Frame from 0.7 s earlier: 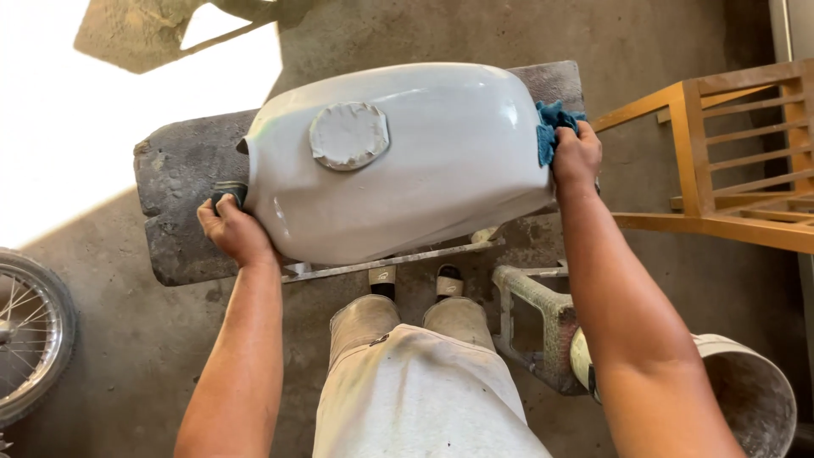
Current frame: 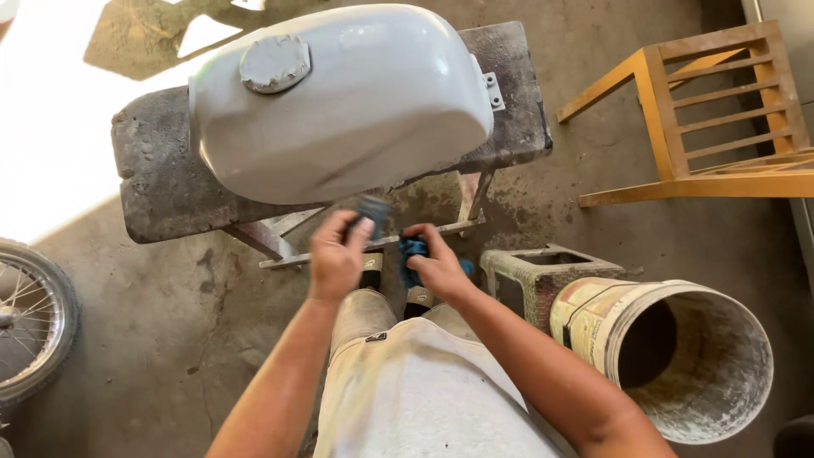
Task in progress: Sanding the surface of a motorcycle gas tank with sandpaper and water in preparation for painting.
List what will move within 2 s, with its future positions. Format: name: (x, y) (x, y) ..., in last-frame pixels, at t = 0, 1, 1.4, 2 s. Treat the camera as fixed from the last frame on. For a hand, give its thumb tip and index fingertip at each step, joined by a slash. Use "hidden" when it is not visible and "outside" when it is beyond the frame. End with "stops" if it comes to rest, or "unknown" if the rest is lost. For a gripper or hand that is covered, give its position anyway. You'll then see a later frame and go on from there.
blue cloth rag: (413, 254) (351, 253) (360, 115) (449, 90)
dark folded sandpaper: (369, 215) (407, 210) (436, 187) (444, 161)
left hand: (366, 222)/(365, 216) (353, 246)/(367, 235) (363, 154)/(382, 139) (422, 117)/(442, 93)
right hand: (409, 261)/(404, 236) (408, 217)/(409, 220) (436, 188)/(446, 191) (430, 164)/(446, 153)

